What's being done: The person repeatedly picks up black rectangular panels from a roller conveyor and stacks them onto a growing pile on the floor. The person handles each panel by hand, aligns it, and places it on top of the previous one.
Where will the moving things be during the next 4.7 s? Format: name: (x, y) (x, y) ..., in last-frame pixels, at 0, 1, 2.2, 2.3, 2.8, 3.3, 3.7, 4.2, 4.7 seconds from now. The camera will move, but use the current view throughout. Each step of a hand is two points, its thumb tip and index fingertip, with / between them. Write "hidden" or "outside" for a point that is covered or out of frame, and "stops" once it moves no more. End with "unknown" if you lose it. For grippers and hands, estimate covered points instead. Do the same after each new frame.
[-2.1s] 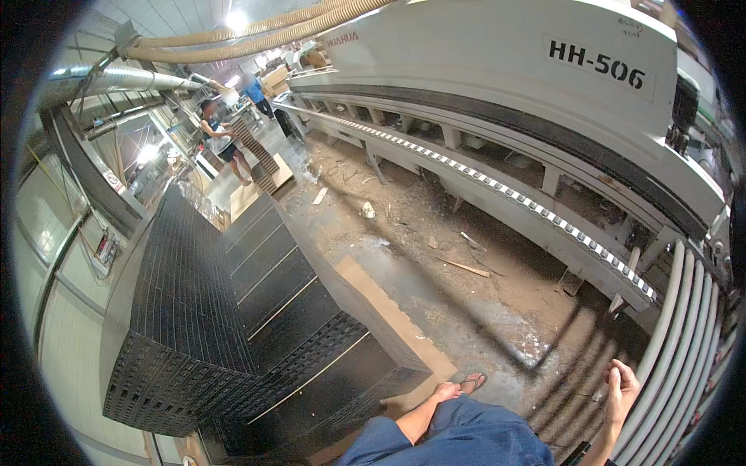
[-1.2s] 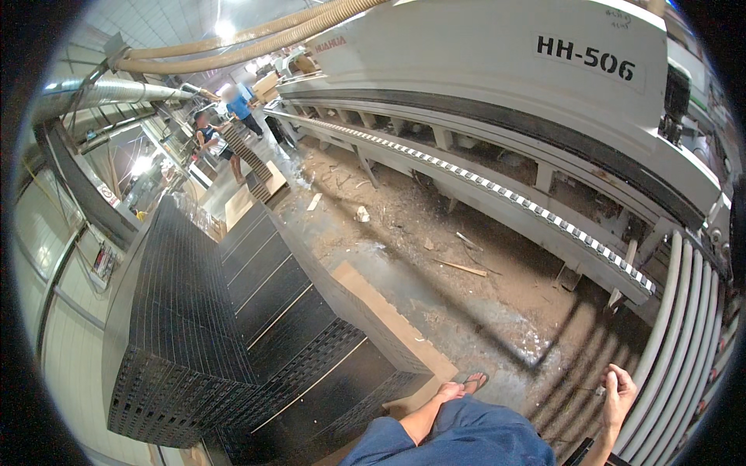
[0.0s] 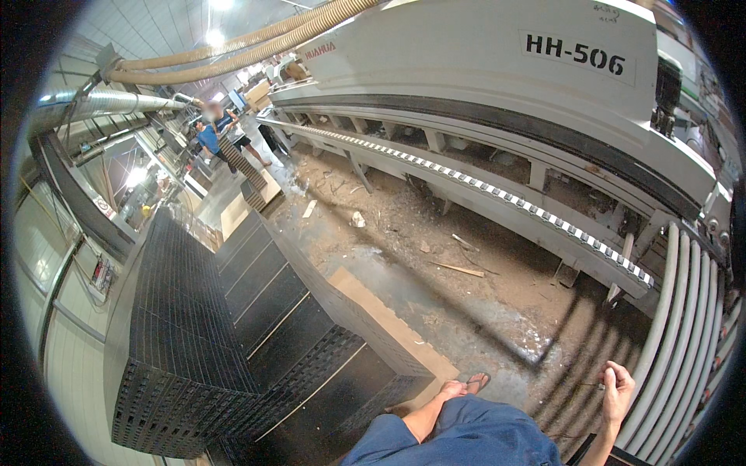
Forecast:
right hand: (608, 370)/(608, 364) (641, 425)/(654, 420) (623, 440)/(620, 446) (625, 442)/(620, 450) (629, 438)/(623, 447) (628, 439)/(623, 448) (627, 438)/(622, 448) (629, 432)/(625, 442) (624, 437)/(629, 432)

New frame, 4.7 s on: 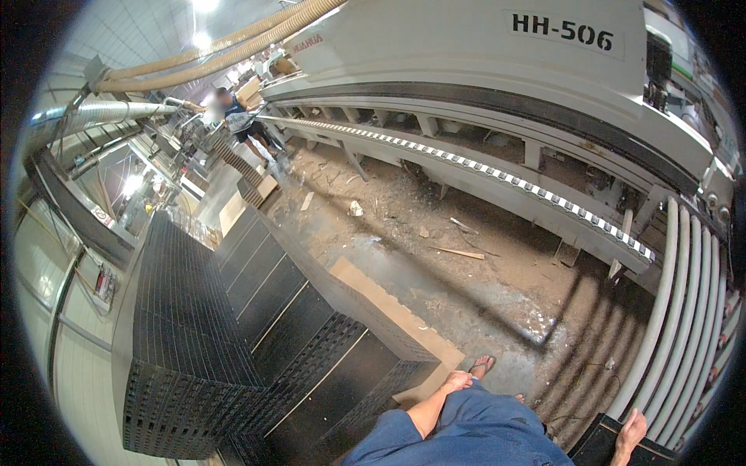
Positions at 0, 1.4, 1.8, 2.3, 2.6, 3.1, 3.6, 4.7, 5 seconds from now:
left hand: (472, 374)/(473, 379) (472, 374)/(472, 378) (473, 374)/(473, 377) (474, 373)/(474, 377) (473, 374)/(473, 378) (467, 383)/(458, 387) (466, 381)/(456, 386) (437, 400)/(435, 406) (442, 398)/(441, 405)
right hand: (630, 420)/(635, 415) (630, 420)/(633, 418) (630, 421)/(634, 418) (627, 425)/(634, 418) (628, 426)/(634, 418) (628, 416)/(624, 428) (623, 420)/(621, 433) (644, 430)/(637, 442) (644, 430)/(637, 441)

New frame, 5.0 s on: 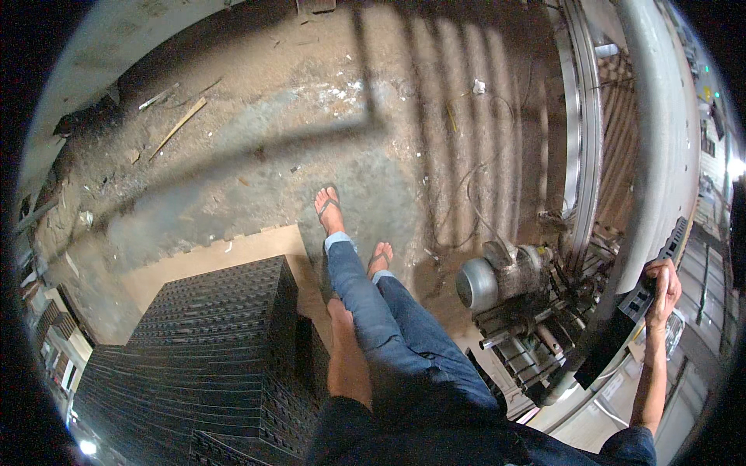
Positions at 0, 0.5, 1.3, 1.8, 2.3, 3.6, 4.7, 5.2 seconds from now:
left hand: (333, 292)/(340, 294) (335, 297)/(341, 295) (341, 297)/(346, 295) (346, 299)/(345, 299) (332, 326)/(339, 324) (278, 285)/(277, 277) (301, 296)/(314, 294) (300, 304)/(312, 304)
right hand: (664, 269)/(653, 274) (662, 268)/(652, 274) (661, 260)/(653, 270) (649, 249)/(646, 264) (640, 227)/(637, 237) (480, 111)/(495, 109) (444, 214)/(447, 195) (455, 234)/(455, 215)

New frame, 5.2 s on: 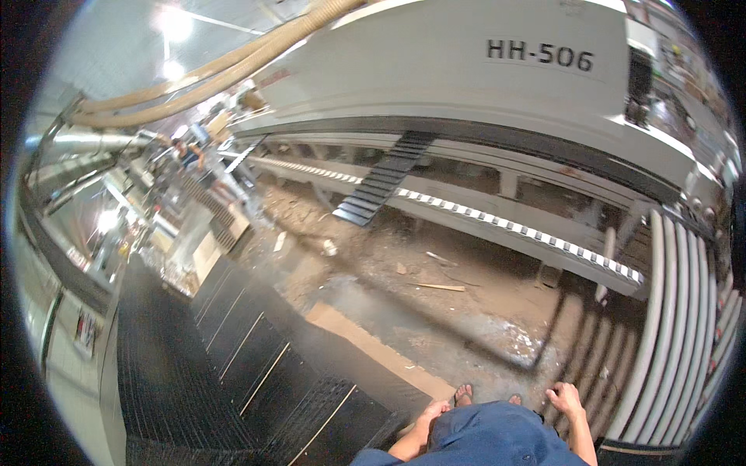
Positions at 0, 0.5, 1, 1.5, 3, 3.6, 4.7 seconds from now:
black grooved rectangular panel: (385, 178) (385, 178) (385, 178) (385, 178) (677, 258) (717, 279) hidden
left hand: (449, 405)/(451, 411) (446, 399)/(448, 405) (460, 390)/(457, 397) (445, 396)/(445, 404) (468, 387)/(462, 393) (474, 387)/(468, 393) (463, 393)/(464, 399)
right hand: (549, 393)/(552, 391) (539, 392)/(541, 393) (539, 399)/(542, 399) (541, 378)/(544, 376) (583, 321)/(600, 299) (625, 340)/(642, 316) (647, 357)/(660, 341)

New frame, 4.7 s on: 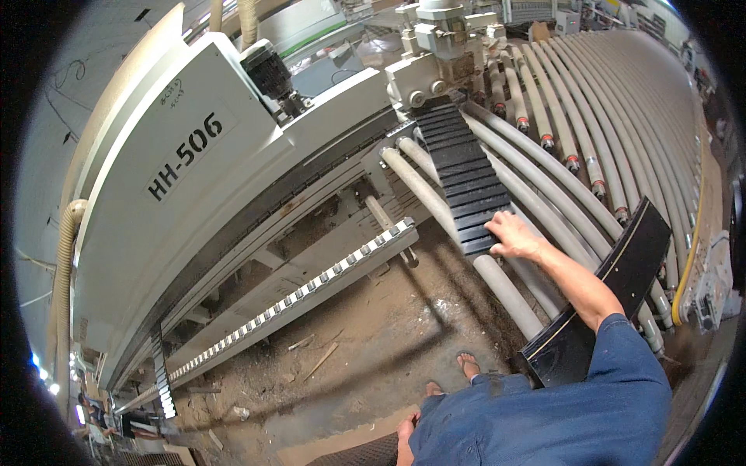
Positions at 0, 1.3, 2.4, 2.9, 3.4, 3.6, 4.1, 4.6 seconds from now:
black grooved rectangular panel: (466, 177) (583, 315) (612, 295) (612, 293) (612, 291) (613, 290) (591, 291) (591, 291)
black grooved rectangular panel: (162, 373) (162, 373) (162, 373) (162, 373) (162, 373) (162, 373) (162, 373) (351, 247)
left hand: (412, 411)/(418, 412) (507, 374)/(526, 349) (521, 357)/(547, 336) (524, 356)/(549, 334) (526, 358)/(549, 330) (512, 359)/(521, 328) (411, 388)/(404, 380) (399, 429)/(403, 430)
right hand: (493, 251)/(491, 227) (493, 423)/(517, 399) (541, 388)/(560, 367) (543, 389)/(561, 368) (545, 390)/(562, 369) (539, 380)/(560, 357) (415, 328)/(410, 297) (390, 316)/(382, 290)

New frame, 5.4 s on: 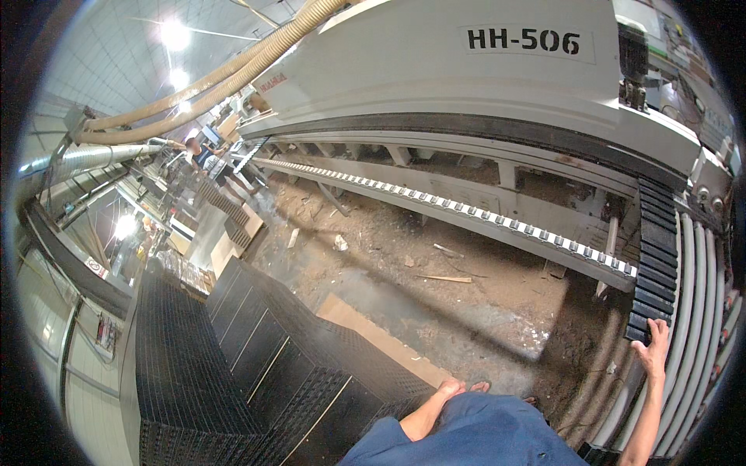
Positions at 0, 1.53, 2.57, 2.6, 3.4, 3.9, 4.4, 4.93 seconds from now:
black double-layer panel with a tan stripe: outside outside outside outside outside (579, 453) (580, 465) outside
black grooved rectangular panel: (618, 459) (618, 459) (618, 459) (618, 459) outside (565, 437) (565, 438) outside
black grooved rectangular panel: (656, 266) (647, 408) outside outside outside (574, 449) (575, 457) outside
left hand: (467, 382)/(466, 383) (611, 416)/(605, 432) (639, 436)/(653, 418) (633, 432)/(644, 414) (576, 452)/(570, 451) (499, 372)/(507, 371) (502, 346)/(508, 343) (596, 396)/(642, 367)
right hand: (639, 349)/(653, 323) (553, 449)/(582, 453) outside outside outside unknown

